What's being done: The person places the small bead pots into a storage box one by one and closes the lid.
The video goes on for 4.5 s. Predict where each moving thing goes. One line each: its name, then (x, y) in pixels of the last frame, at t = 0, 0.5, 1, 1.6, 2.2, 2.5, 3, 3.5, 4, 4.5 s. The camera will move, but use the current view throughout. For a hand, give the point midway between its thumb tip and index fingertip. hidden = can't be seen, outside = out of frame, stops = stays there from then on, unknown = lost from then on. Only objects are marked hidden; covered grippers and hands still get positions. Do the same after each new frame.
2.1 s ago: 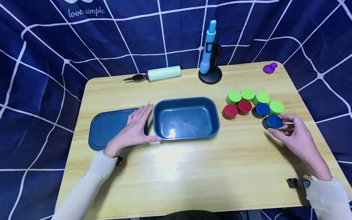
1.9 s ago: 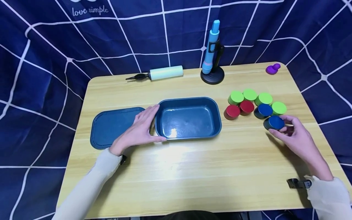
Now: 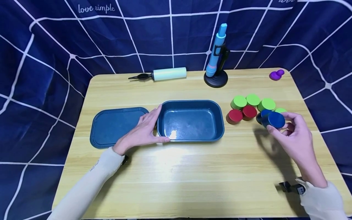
blue bead pot: (274, 120) (264, 110) (245, 102) (218, 104) (194, 109) (186, 111) (177, 112) (172, 114) (169, 113) (169, 113)
right hand: (281, 122) (270, 112) (251, 103) (223, 104) (200, 110) (191, 112) (181, 113) (176, 114) stops

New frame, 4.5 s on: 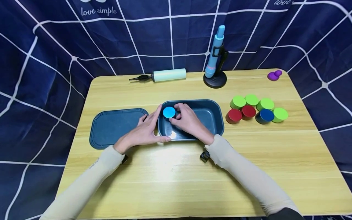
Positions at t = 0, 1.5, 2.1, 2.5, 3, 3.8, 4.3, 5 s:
right hand: (177, 113) (220, 113) (248, 116) (263, 117) (272, 116) (271, 116) (270, 119) (274, 116)

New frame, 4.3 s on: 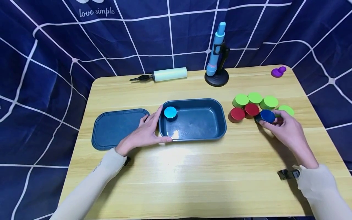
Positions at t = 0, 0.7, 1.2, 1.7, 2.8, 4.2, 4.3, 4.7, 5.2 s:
blue bead pot: (266, 117) (272, 113) (259, 111) (242, 107) (203, 106) (184, 112) stops
right hand: (273, 118) (278, 115) (266, 112) (249, 107) (209, 106) (189, 112) (189, 113) (190, 113) (194, 111)

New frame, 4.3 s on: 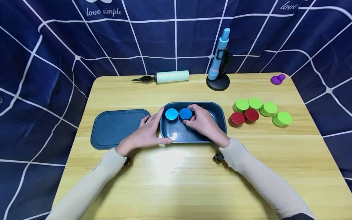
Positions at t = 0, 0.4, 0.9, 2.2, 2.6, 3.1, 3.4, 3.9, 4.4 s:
right hand: (191, 115) (191, 116) (195, 113) (234, 110) (243, 115) (243, 119) (243, 119) (242, 120) (246, 120)

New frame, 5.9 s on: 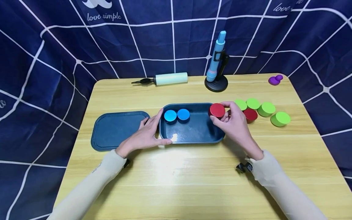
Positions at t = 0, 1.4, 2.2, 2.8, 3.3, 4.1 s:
red bead pot: (217, 111) (197, 113) stops
right hand: (222, 111) (202, 113) (202, 116) (203, 115) (206, 113) (220, 111)

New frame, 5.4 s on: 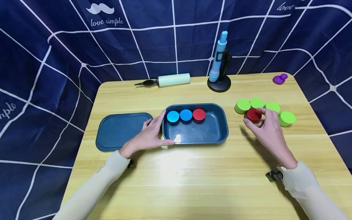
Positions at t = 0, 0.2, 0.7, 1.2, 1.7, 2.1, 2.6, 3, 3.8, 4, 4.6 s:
red bead pot: (253, 116) (253, 116) (253, 115) (252, 116) (254, 116) (248, 115) (241, 114) (234, 114) (218, 114) (216, 114) (213, 116)
right hand: (258, 115) (261, 115) (259, 116) (259, 118) (260, 116) (255, 117) (248, 114) (239, 113) (222, 112) (220, 113) (217, 116)

